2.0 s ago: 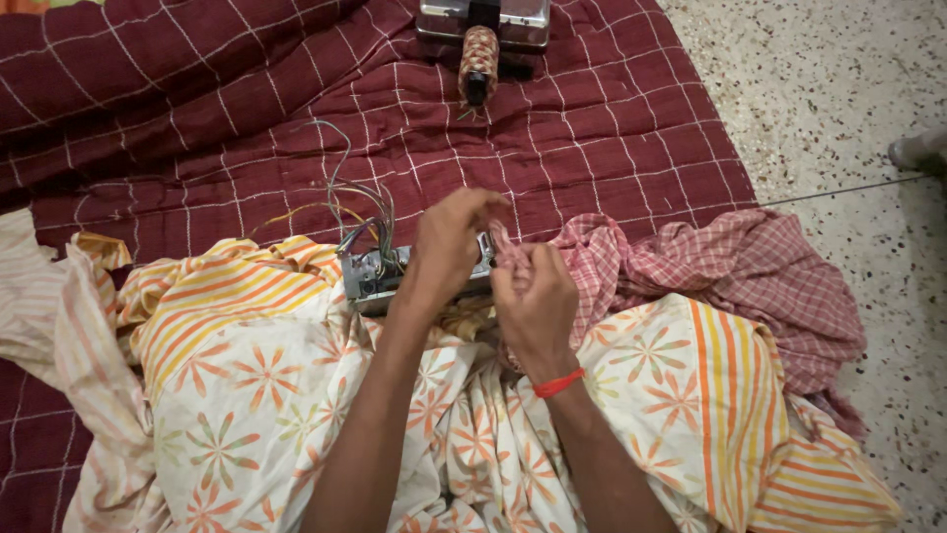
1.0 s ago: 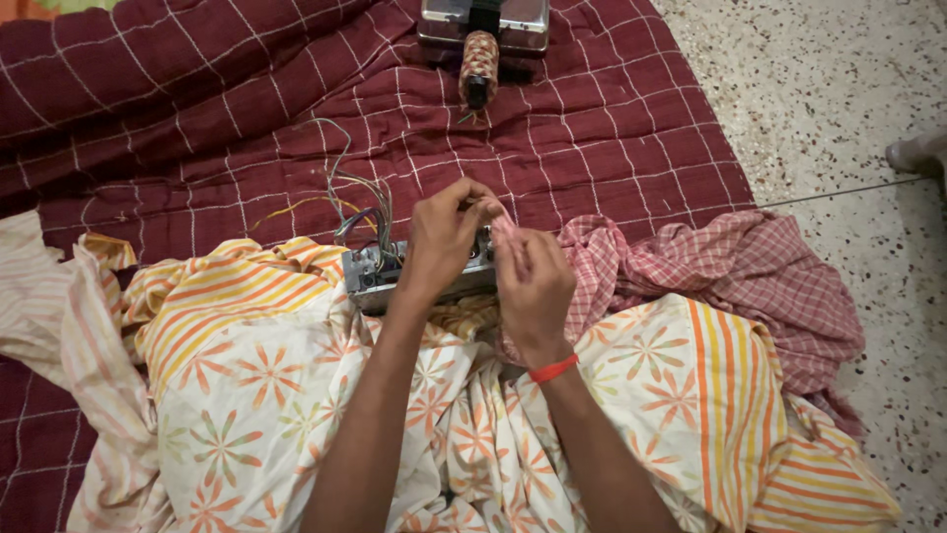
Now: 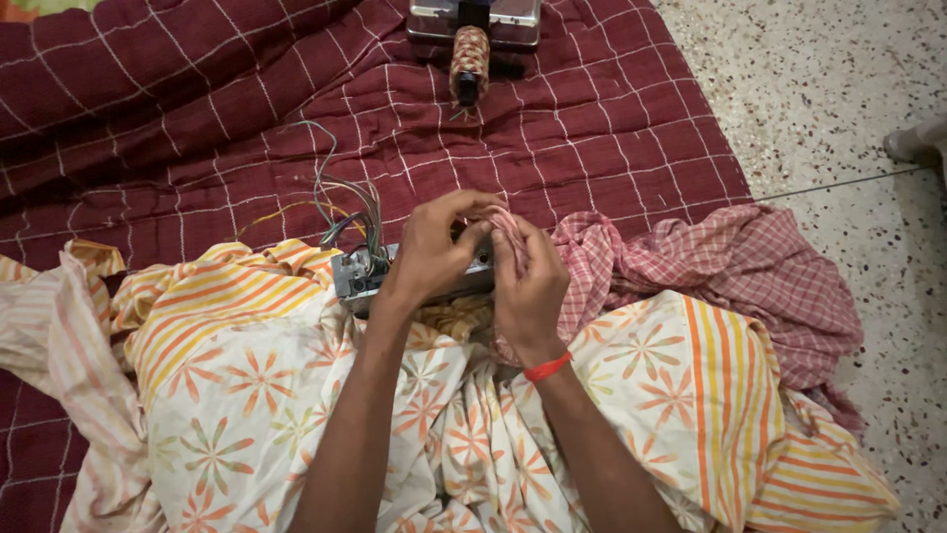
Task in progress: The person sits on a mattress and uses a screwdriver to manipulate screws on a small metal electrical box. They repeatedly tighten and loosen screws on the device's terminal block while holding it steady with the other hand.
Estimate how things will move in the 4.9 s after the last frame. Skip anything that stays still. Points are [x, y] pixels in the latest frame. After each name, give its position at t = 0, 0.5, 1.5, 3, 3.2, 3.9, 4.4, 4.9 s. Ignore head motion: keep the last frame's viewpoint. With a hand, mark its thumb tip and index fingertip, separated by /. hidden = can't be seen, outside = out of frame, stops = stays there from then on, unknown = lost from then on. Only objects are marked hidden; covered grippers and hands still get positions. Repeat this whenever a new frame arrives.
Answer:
left hand: [484, 223]/[494, 197] [477, 213]/[484, 204] [463, 230]/[468, 223] [461, 221]/[475, 211] [466, 223]/[479, 214] [470, 241]/[497, 221] [474, 227]/[486, 215] [471, 225]/[487, 214]
right hand: [498, 234]/[508, 217] [496, 236]/[502, 225] [489, 251]/[495, 235] [475, 260]/[481, 238] [478, 266]/[481, 236] [490, 257]/[491, 232] [489, 248]/[495, 241] [491, 253]/[498, 244]

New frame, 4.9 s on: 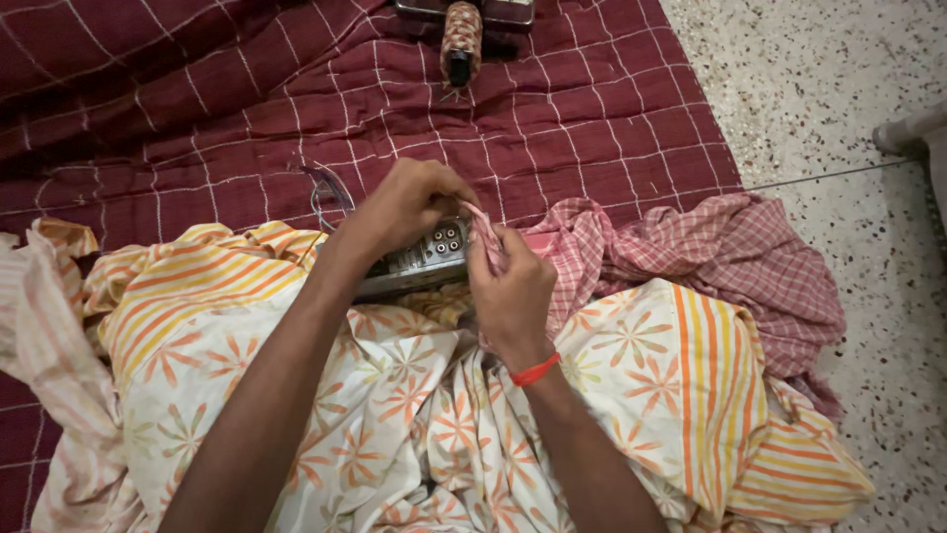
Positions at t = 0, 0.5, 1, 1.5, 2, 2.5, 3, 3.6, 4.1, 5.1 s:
left hand: [456, 210]/[473, 198] [450, 209]/[471, 197] [447, 213]/[470, 202] [457, 202]/[465, 178] [465, 224]/[477, 207] [464, 214]/[479, 201] [457, 203]/[475, 196] [442, 196]/[472, 183] [442, 197]/[466, 187] [450, 204]/[473, 190]
right hand: [476, 238]/[483, 229] [474, 236]/[485, 238] [467, 244]/[483, 246] [471, 247]/[479, 212] [469, 238]/[477, 229] [477, 246]/[487, 240] [474, 254]/[474, 229] [472, 256]/[468, 217] [464, 255]/[461, 217] [468, 258]/[466, 229]

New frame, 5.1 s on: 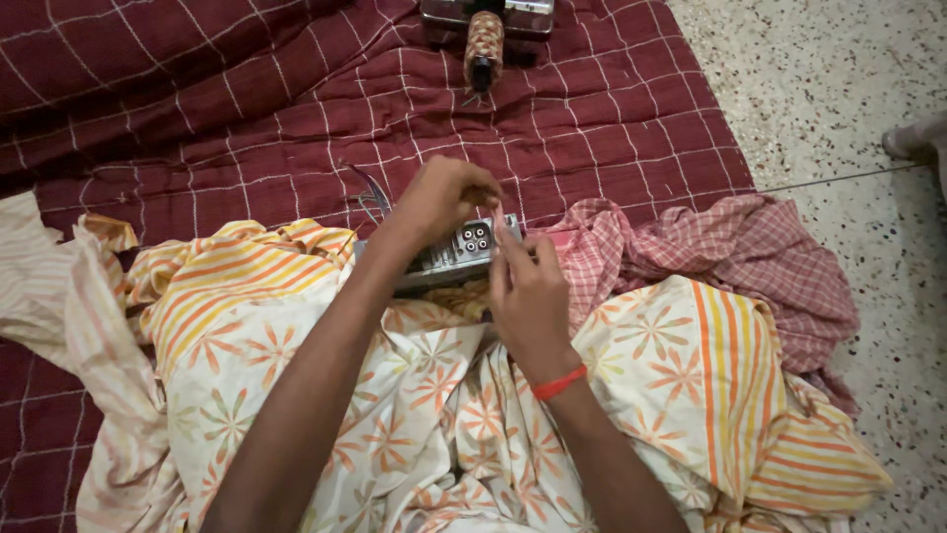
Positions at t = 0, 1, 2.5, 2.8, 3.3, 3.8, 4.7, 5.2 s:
pink checked cloth: [595, 253] [595, 272] [583, 270] [584, 265] stops
left hand: [479, 204]/[501, 191] [466, 220]/[494, 207] [468, 204]/[473, 201] [470, 203]/[477, 197] [454, 223]/[488, 202] [473, 211]/[486, 202] [477, 222]/[488, 211] [477, 202]/[483, 197]

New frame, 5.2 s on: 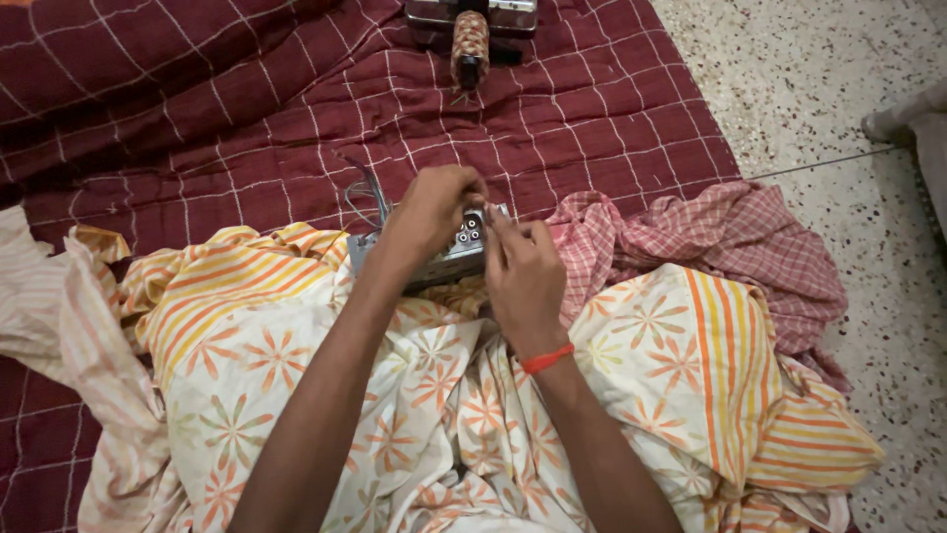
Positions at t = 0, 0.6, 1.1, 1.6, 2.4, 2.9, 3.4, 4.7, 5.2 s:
left hand: [475, 194]/[480, 189] [483, 207]/[493, 191] [473, 203]/[487, 194] [479, 219]/[500, 202] [479, 203]/[487, 197] [480, 200]/[483, 191] [479, 210]/[490, 198] [470, 194]/[480, 187] [469, 192]/[477, 186]
right hand: [492, 233]/[492, 209] [495, 231]/[492, 204] [494, 250]/[494, 229] [494, 237]/[500, 224] [495, 241]/[494, 221] [494, 223]/[498, 212] [495, 222]/[498, 208] [492, 233]/[493, 209] [488, 230]/[485, 202]

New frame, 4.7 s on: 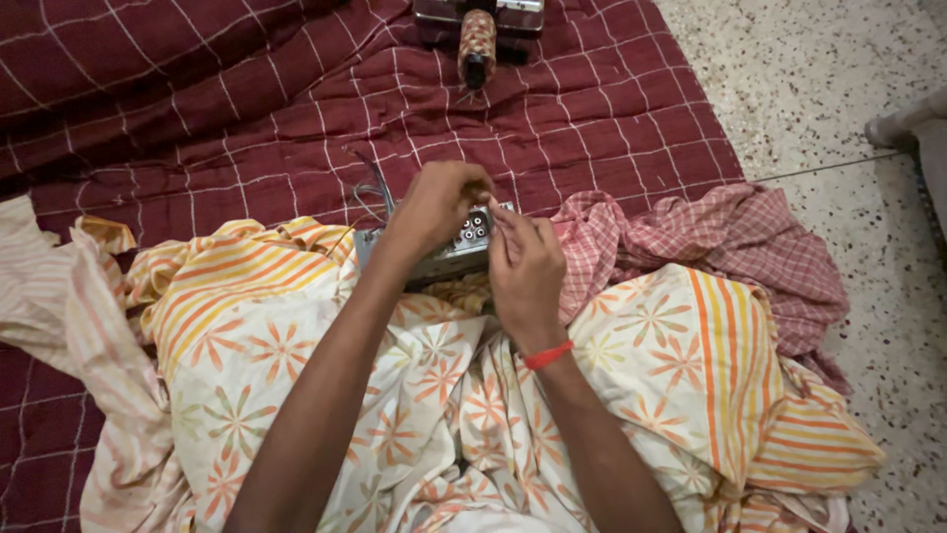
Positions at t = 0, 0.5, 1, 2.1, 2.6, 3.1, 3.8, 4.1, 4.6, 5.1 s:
left hand: [475, 191]/[486, 185] [474, 189]/[482, 183] [484, 198]/[486, 188] [474, 191]/[486, 181] [480, 205]/[504, 191] [485, 205]/[496, 192] [492, 200]/[493, 190] [484, 203]/[490, 192] [499, 217]/[497, 203] [487, 202]/[494, 195]
right hand: [498, 231]/[498, 206] [494, 228]/[491, 199] [492, 234]/[490, 204] [495, 232]/[493, 206] [507, 221]/[517, 220] [503, 227]/[514, 214] [503, 220]/[514, 214] [506, 232]/[514, 221] stops

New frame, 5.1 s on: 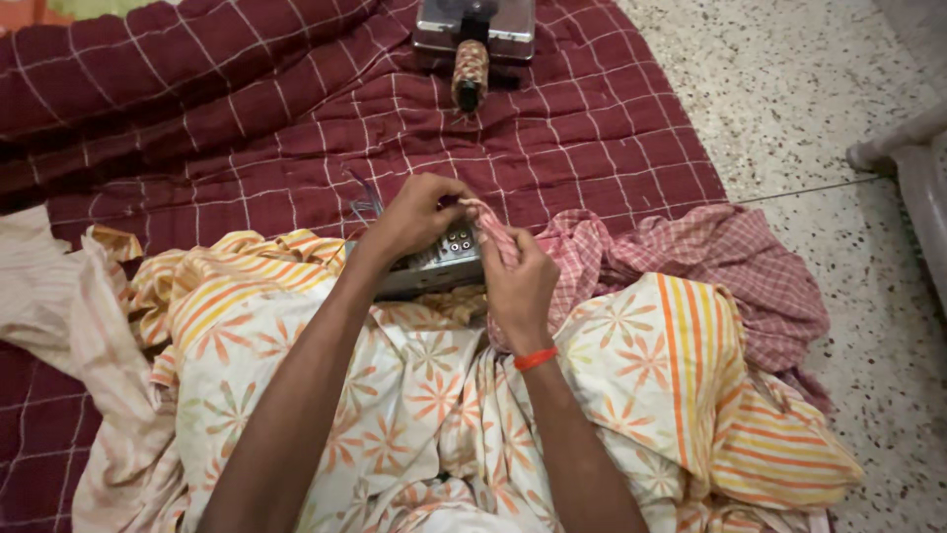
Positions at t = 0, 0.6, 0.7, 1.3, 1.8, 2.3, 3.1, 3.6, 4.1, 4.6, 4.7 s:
left hand: [469, 210]/[477, 203] [471, 213]/[476, 209] [467, 213]/[476, 209] [483, 234]/[492, 215] [462, 218]/[479, 207] [481, 198]/[474, 200] [461, 211]/[474, 200] [452, 215]/[477, 202] [470, 221]/[478, 211] stops
right hand: [487, 236]/[499, 228] [488, 230]/[496, 224] [484, 236]/[495, 232] [485, 243]/[495, 238] [483, 241]/[494, 233] [489, 231]/[496, 218] [481, 239]/[492, 251] [478, 247]/[480, 221] [475, 240]/[485, 227] [484, 244]/[490, 237] [487, 244]/[492, 247]

